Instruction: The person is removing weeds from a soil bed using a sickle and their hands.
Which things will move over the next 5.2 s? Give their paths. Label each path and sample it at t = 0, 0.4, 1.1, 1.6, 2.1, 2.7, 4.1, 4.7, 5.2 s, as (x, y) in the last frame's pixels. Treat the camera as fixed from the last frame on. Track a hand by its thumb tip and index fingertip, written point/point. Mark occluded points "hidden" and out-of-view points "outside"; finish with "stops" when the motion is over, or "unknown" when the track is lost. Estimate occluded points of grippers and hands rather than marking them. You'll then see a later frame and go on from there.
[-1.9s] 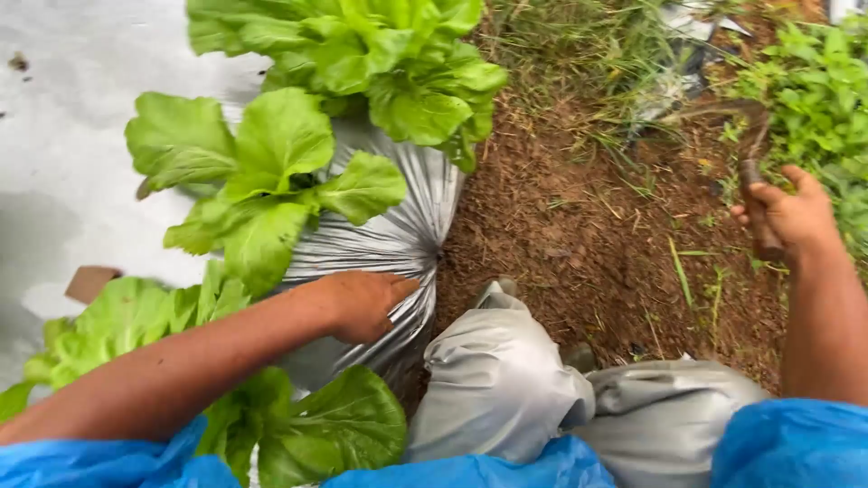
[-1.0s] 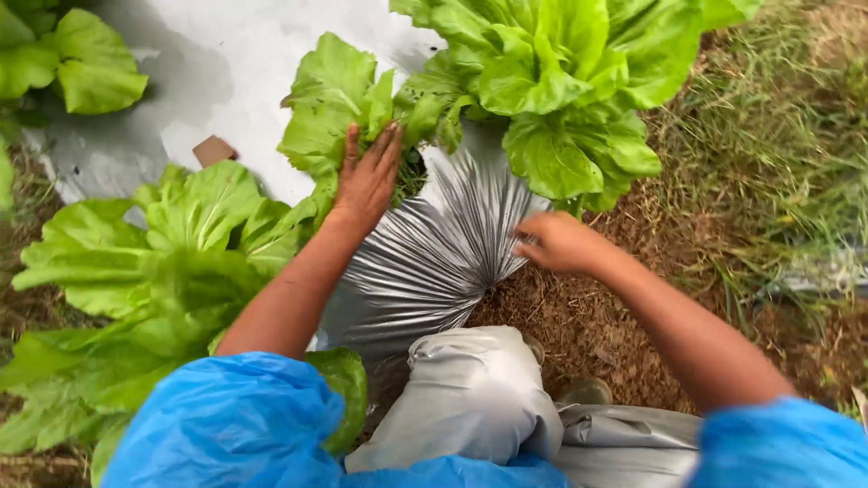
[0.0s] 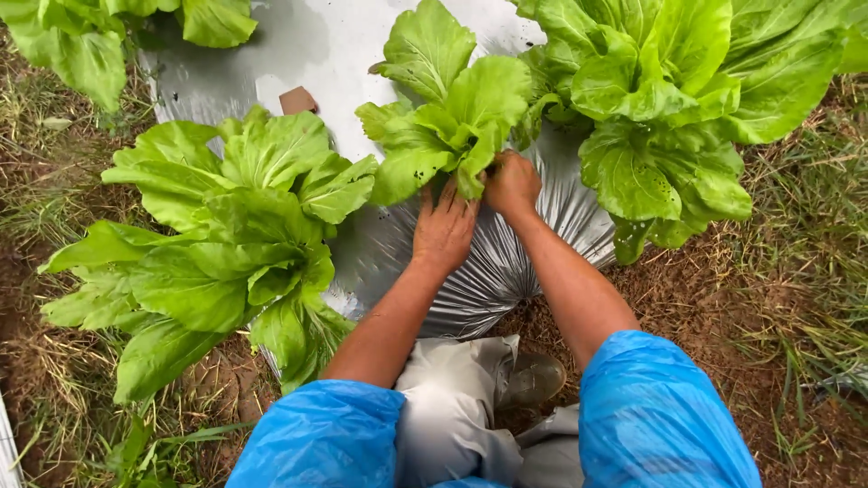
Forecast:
bunch of thin grass weeds: (484, 159) (494, 152) (482, 170) (465, 163) (467, 157) (509, 151) (510, 161) (486, 178) (486, 177)
left hand: (474, 211)/(480, 187) (469, 220)/(467, 168) (457, 187)/(460, 147) (441, 166)/(446, 159) (428, 146)/(447, 135) (444, 152)/(439, 144) (422, 155)/(422, 161) (408, 168)/(409, 178) (399, 164)/(400, 177)
right hand: (482, 177)/(491, 169) (492, 152)/(498, 151) (477, 188)/(480, 170) (458, 183)/(457, 168) (459, 178)/(457, 173) (534, 162)/(532, 157) (515, 158)/(513, 151) (481, 163)/(487, 140) (488, 174)/(500, 139)

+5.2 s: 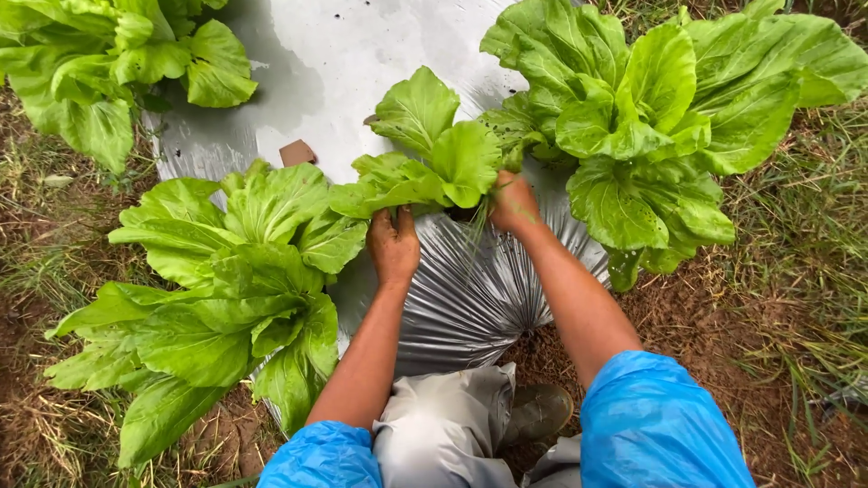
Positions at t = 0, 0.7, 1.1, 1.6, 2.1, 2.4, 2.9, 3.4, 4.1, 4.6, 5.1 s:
bunch of thin grass weeds: (486, 211) (494, 219) (535, 259) (491, 298) (415, 374) hidden hidden hidden hidden hidden hidden
left hand: (405, 207)/(407, 218) (408, 210)/(403, 200) (465, 233)/(455, 213) (485, 312)/(471, 275) (419, 377)/(421, 354) (403, 414)/(409, 382) (580, 224)/(585, 193) (583, 156)/(584, 142) (613, 162)/(596, 150) (612, 168)/(601, 161) (586, 187)/(580, 185)
right hand: (487, 208)/(497, 174) (499, 215)/(497, 204) (506, 236)/(501, 229) (497, 318)/(470, 292) (475, 323)/(456, 296) (534, 239)/(535, 235) (632, 176)/(622, 140) (641, 171)/(626, 142) (627, 177)/(624, 134) (620, 185)/(623, 140) (615, 191)/(617, 150)

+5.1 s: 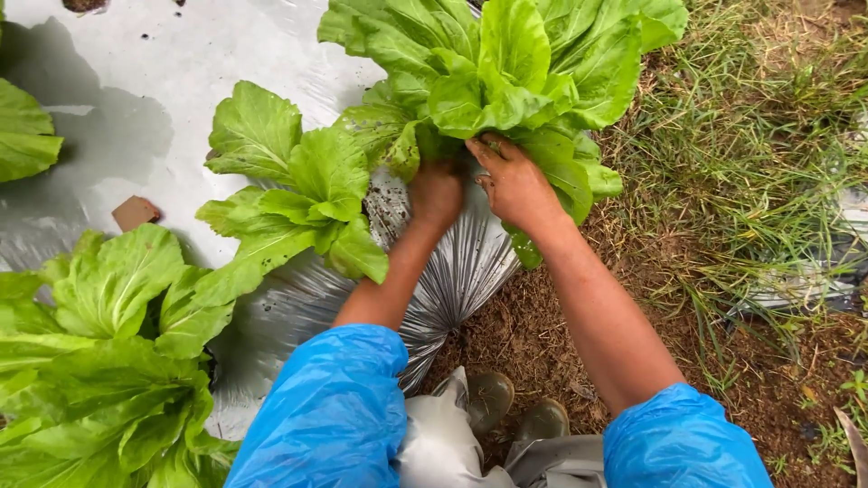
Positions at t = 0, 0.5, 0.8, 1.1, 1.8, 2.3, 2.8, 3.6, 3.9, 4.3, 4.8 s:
curved sickle with wooden handle: (856, 442) (856, 442) (856, 442) (856, 442) (856, 442) (856, 442) (856, 442) (856, 442) outside outside outside
green lettuce leaf with holes: (380, 133) (380, 133) (380, 151) (392, 200) (471, 286) (428, 357) (604, 336) outside stops
left hand: (458, 178)/(453, 176) (444, 148)/(444, 132) (456, 141)/(449, 133) (467, 157)/(457, 156) (480, 208)/(477, 209) (477, 326)/(471, 329) (687, 450)/(691, 452) (611, 369)/(660, 356) (576, 356)/(590, 339) (562, 354)/(550, 328) (592, 458)/(639, 426)
right hand: (479, 181)/(468, 140) (479, 177)/(470, 135) (479, 184)/(476, 155) (480, 184)/(475, 156) (484, 188)/(469, 156) (505, 299)/(505, 304) (666, 463)/(686, 417) outside outside outside outside

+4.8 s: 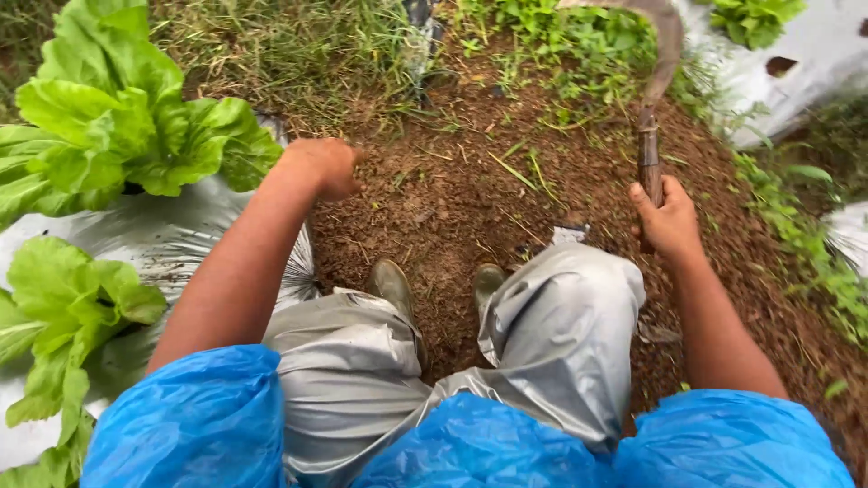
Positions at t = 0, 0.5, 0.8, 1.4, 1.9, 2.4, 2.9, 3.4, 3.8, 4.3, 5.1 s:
curved sickle with wooden handle: (654, 92) (711, 146) (664, 77) outside outside (673, 54) (642, 88) (645, 94) (645, 86) (572, 102) (603, 122)
left hand: (360, 186)/(367, 151) (351, 158)/(347, 131) (340, 123)/(337, 110) (328, 144)/(325, 147) (352, 129)/(349, 140) (445, 75)/(435, 77) (557, 109)/(595, 78) (535, 104)/(535, 110) (504, 96)/(504, 102) (485, 86)/(487, 86) (516, 113)/(535, 125)
right hand: (634, 185)/(643, 195) (674, 215)/(670, 226) (642, 163)/(644, 174) (658, 89)/(666, 94) (686, 96)/(684, 106) (614, 125)/(606, 138) (577, 174)/(567, 183) (580, 176)/(567, 183) (585, 166)/(574, 174) (521, 189)/(513, 198) (548, 212)/(535, 217)

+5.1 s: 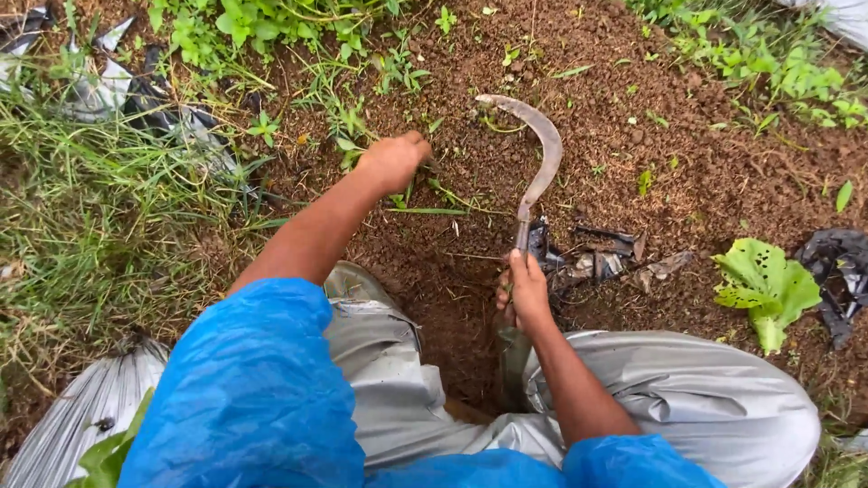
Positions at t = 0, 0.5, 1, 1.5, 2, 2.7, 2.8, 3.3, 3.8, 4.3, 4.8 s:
curved sickle with wooden handle: (536, 188) (534, 193) (571, 190) (576, 187) (483, 178) (432, 178) (442, 188) (444, 161) (441, 164) (433, 197) (426, 197)
clump of small leafy weeds: hidden hidden hidden hidden (402, 199) (339, 217) (321, 221) (319, 216) (315, 228) (320, 231) (325, 231)
left hand: (399, 165)/(426, 157) (415, 193)/(436, 188) (456, 190)/(469, 189) (458, 153)/(475, 132) (365, 171)/(378, 170) (296, 203)/(307, 201) (295, 201)/(305, 195) (287, 215)/(295, 205) (294, 219)/(301, 207) (298, 225)/(310, 215) (291, 232)/(302, 221)
right hand: (516, 254)/(505, 260) (521, 246)/(508, 247) (539, 239)/(526, 244) (536, 240)/(526, 250) (477, 242)/(476, 252) (428, 240)/(431, 249) (441, 252)/(444, 261) (439, 228)/(439, 238) (443, 225)/(453, 236) (481, 263)/(494, 256) (482, 246)/(490, 230)

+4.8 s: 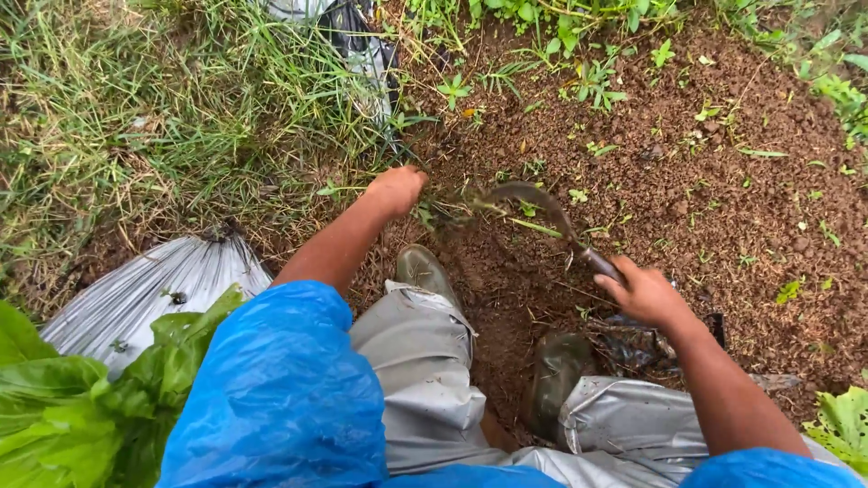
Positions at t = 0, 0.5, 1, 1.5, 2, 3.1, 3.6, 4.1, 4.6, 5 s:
curved sickle with wooden handle: (556, 217) (585, 173) (554, 178) (568, 182) (623, 162) (747, 150) (729, 157) (728, 163) (710, 160) (711, 160)
clump of small leafy weeds: (434, 207) (432, 209) (446, 204) (449, 211) (447, 207) (528, 120) (533, 147) (516, 185) (504, 146) (542, 168)
left hand: (404, 195)/(416, 189) (410, 192)/(418, 193) (462, 233)/(456, 227) (483, 227)/(459, 214) (482, 216)/(462, 196) (518, 122)/(526, 109) (514, 168)/(534, 154) (496, 220)/(518, 200) (508, 181)/(524, 156) (537, 200)/(558, 191)
right hand: (597, 287)/(605, 274) (589, 255)/(600, 248) (585, 259)/(597, 247) (602, 262)/(616, 248) (627, 261)/(638, 248) (715, 257)/(700, 259) (706, 268)/(697, 268) (707, 273)/(697, 273) (692, 274)/(686, 274) (689, 272)/(689, 265)

